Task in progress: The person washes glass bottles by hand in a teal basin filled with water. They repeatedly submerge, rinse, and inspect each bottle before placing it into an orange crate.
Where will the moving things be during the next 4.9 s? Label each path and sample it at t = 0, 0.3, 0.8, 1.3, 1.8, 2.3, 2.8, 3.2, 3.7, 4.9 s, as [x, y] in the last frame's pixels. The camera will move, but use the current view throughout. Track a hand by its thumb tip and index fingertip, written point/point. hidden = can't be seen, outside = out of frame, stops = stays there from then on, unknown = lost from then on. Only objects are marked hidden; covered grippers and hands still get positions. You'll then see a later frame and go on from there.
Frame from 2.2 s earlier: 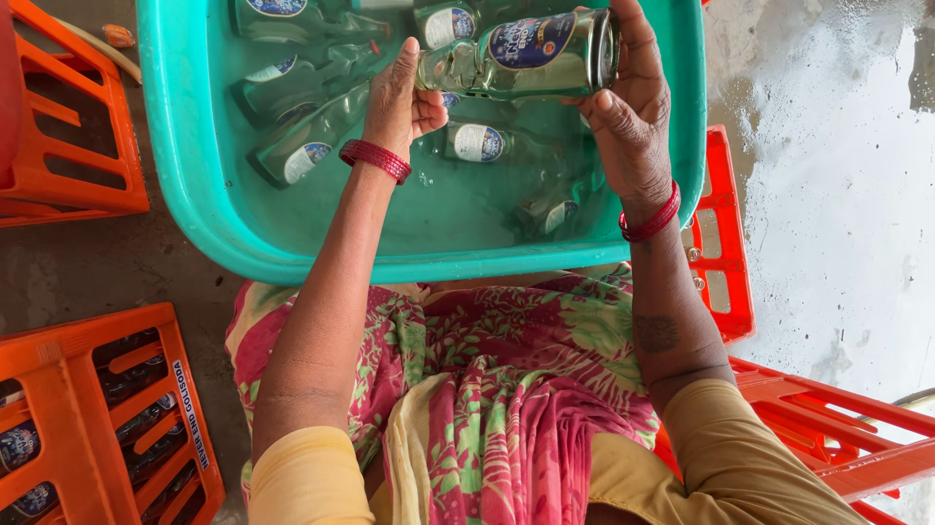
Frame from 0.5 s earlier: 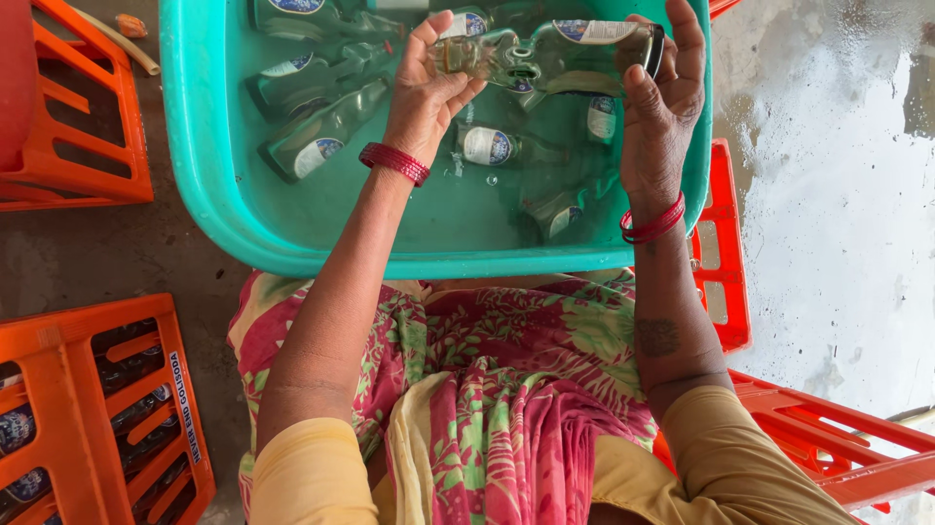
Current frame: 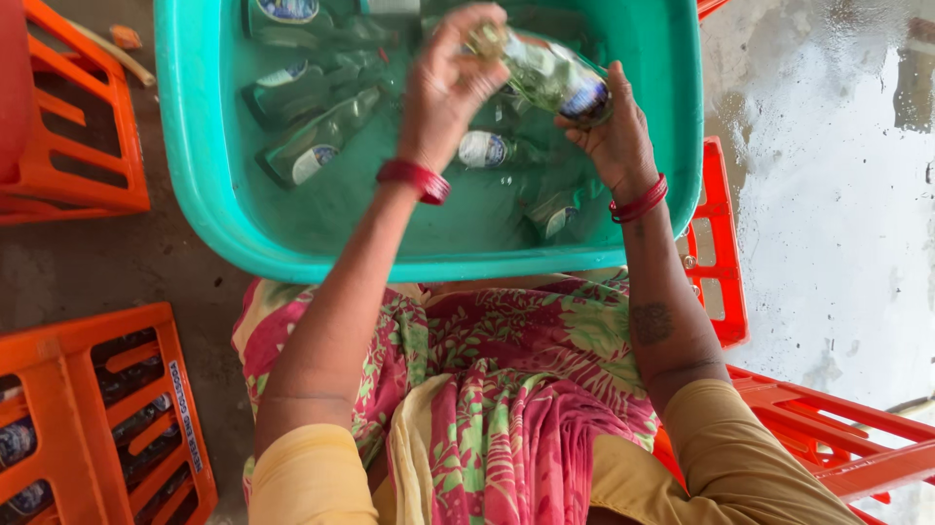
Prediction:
clear glass soda bottle with blue label: [544, 70] [509, 55] [533, 51] [539, 50] [549, 72] [513, 72] [525, 69] [530, 73] [513, 72] [533, 64]
left hand: [502, 67]/[487, 12] [429, 41]/[422, 26] [435, 51]/[441, 49] [438, 53]/[448, 46] [481, 69]/[484, 29] [424, 51]/[427, 36] [428, 65]/[438, 56] [458, 67]/[457, 39] [441, 60]/[439, 49] [438, 71]/[444, 62]
right hand: [621, 61]/[585, 66] [596, 83]/[583, 47] [626, 60]/[616, 28] [633, 61]/[628, 18] [650, 45]/[604, 65] [590, 69]/[568, 59] [613, 55]/[604, 30] [632, 53]/[591, 56] [585, 79]/[569, 61] [602, 64]/[606, 41]

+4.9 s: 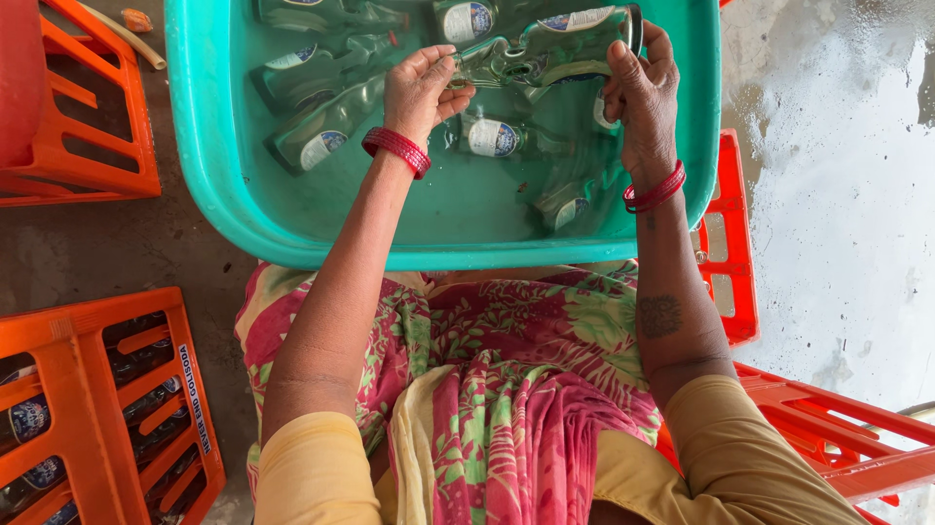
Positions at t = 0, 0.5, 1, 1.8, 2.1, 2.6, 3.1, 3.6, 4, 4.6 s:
clear glass soda bottle with blue label: [546, 51] [534, 46] [644, 269] outside [718, 470] [639, 419] hidden hidden hidden hidden
clear glass soda bottle with blue label: [514, 140] [514, 140] [514, 140] [514, 140] [514, 140] [514, 140] [514, 140] [475, 130] [453, 125] [395, 122]
left hand: [449, 57]/[456, 48] [456, 67]/[457, 28] [394, 154]/[380, 87] [288, 98]/[302, 97] [286, 79]/[286, 71] [207, 62]/[208, 27] [297, 151]/[299, 116] [482, 135]/[510, 118] [493, 134]/[517, 121] [406, 104]/[396, 39]
right hand: [618, 51]/[622, 27] [561, 105]/[562, 64] [607, 228]/[621, 198] outside/[781, 514] [717, 523]/[740, 467] [650, 452]/[664, 426] [671, 452]/[680, 445] [699, 429]/[703, 421] [684, 378]/[685, 370] [473, 201]/[453, 200]

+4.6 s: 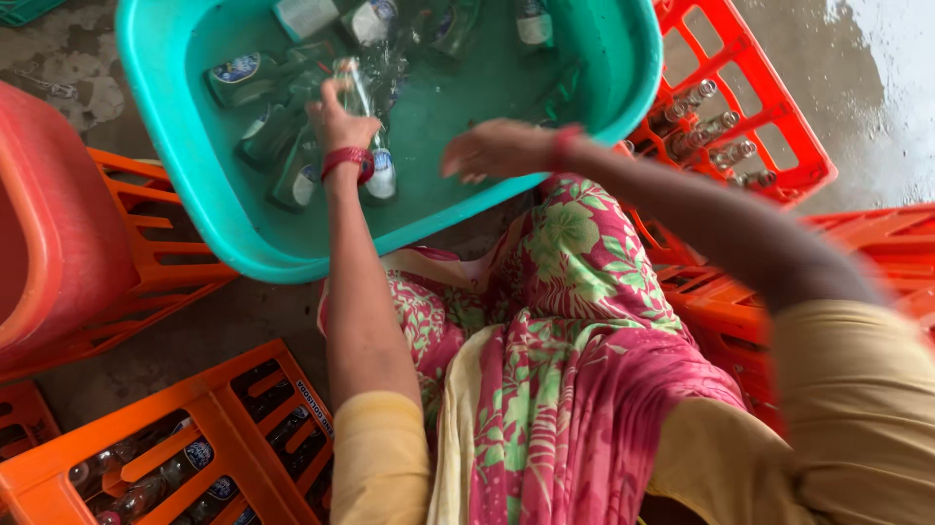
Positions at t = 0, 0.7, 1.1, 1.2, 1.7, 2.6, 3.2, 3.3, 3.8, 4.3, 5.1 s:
clear glass soda bottle with blue label: [365, 134] [362, 115] [377, 121] [361, 104] [357, 107] [420, 170] [377, 84] [404, 68] outside outside outside
left hand: [378, 114]/[343, 65] [321, 44]/[329, 47] [321, 57]/[325, 51] [312, 64]/[304, 64] [301, 67]/[315, 69] [390, 169]/[391, 168] [318, 73]/[299, 56] [333, 79]/[314, 60] [360, 56]/[342, 25] [389, 53]/[379, 32] [384, 31]/[357, 2]
right hand: [455, 169]/[440, 177] [350, 137]/[365, 68] [406, 172]/[385, 129] [407, 163]/[403, 107] [417, 159]/[397, 88] [460, 186]/[436, 146] [437, 54]/[437, 44] [458, 29]/[456, 28] outside outside outside

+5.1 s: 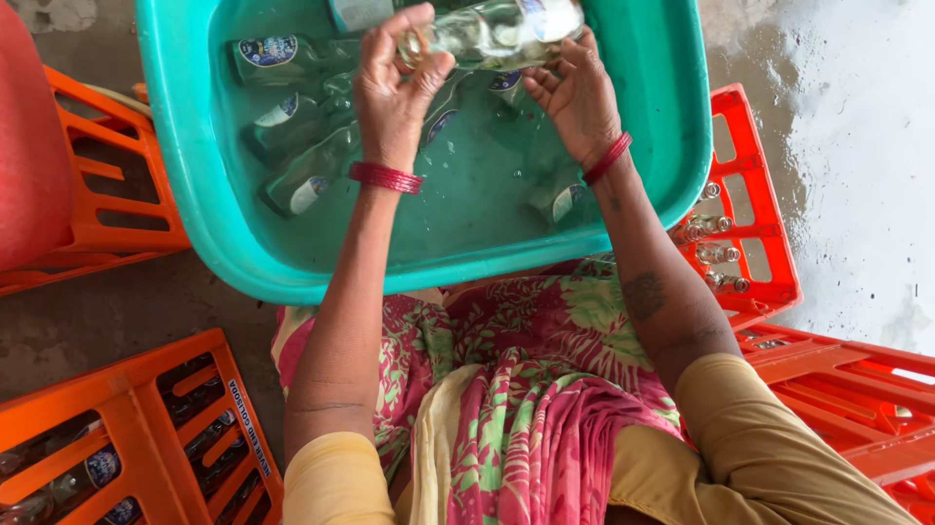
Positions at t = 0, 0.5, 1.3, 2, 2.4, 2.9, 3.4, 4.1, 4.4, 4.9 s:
clear glass soda bottle with blue label: [494, 34] [448, 41] [481, 36] [493, 40] [472, 111] [458, 171] [502, 165] [502, 157] [479, 177] [444, 168]
left hand: [442, 54]/[420, 15] [347, 38]/[353, 34] [371, 46]/[388, 47] [383, 44]/[403, 60] [391, 110]/[388, 126] [393, 188]/[400, 184] [424, 175]/[425, 172] [431, 179]/[428, 179] [410, 188]/[409, 189] [381, 180]/[381, 165]
right hand: [572, 43]/[564, 19] [539, 54]/[543, 3] [578, 44]/outside [602, 35]/[591, 15] [522, 133]/[519, 73] [518, 187]/[495, 144] [549, 169]/[520, 129] [531, 174]/[505, 134] [530, 196]/[510, 150] [498, 197]/[480, 142]

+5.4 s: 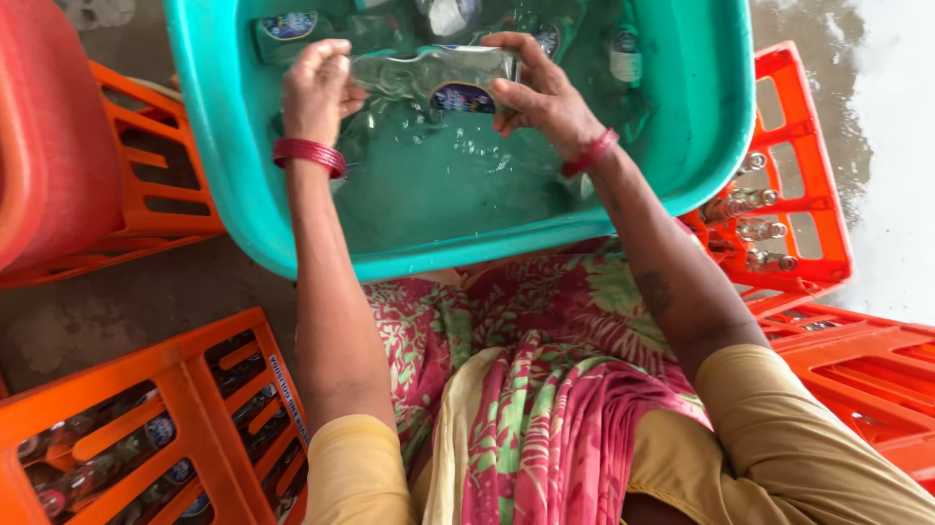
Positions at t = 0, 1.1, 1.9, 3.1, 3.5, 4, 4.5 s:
clear glass soda bottle with blue label: [435, 80] [550, 4] [572, 11] [533, 28] [518, 47] [544, 35] [496, 120]
left hand: [369, 61]/[371, 48] [423, 31]/[433, 7] [447, 25]/[468, 21] [399, 25]/[417, 42] [417, 51]/[419, 55] [447, 80]/[435, 38] [433, 153]/[429, 130]
right hand: [506, 70]/[504, 30] [660, 8]/outside outside outside [596, 26]/outside [623, 30]/outside [537, 140]/[526, 80]

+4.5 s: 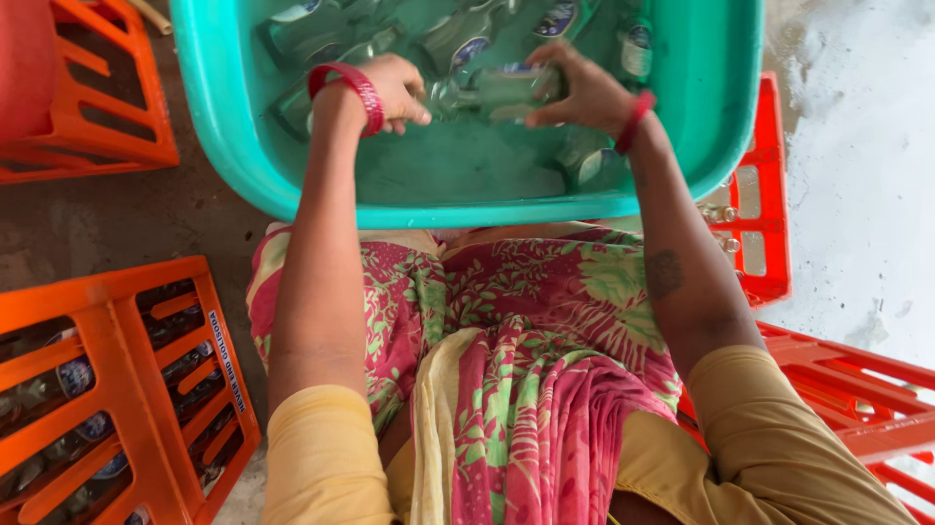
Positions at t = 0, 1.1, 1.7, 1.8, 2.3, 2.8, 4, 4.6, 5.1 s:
clear glass soda bottle with blue label: [494, 95] [471, 142] [472, 142] [472, 142] [474, 147] [470, 149] outside outside outside
left hand: [422, 118]/[420, 94] [405, 155]/[418, 126] [404, 153]/[418, 122] [404, 153]/[416, 122] [412, 154]/[415, 127] [416, 153]/[411, 133] outside outside outside
right hand: [532, 122]/[531, 59] [519, 171]/[503, 128] [520, 173]/[501, 130] [520, 171]/[500, 128] [521, 175]/[500, 127] [515, 178]/[501, 135] [588, 2]/outside outside/[557, 8] outside

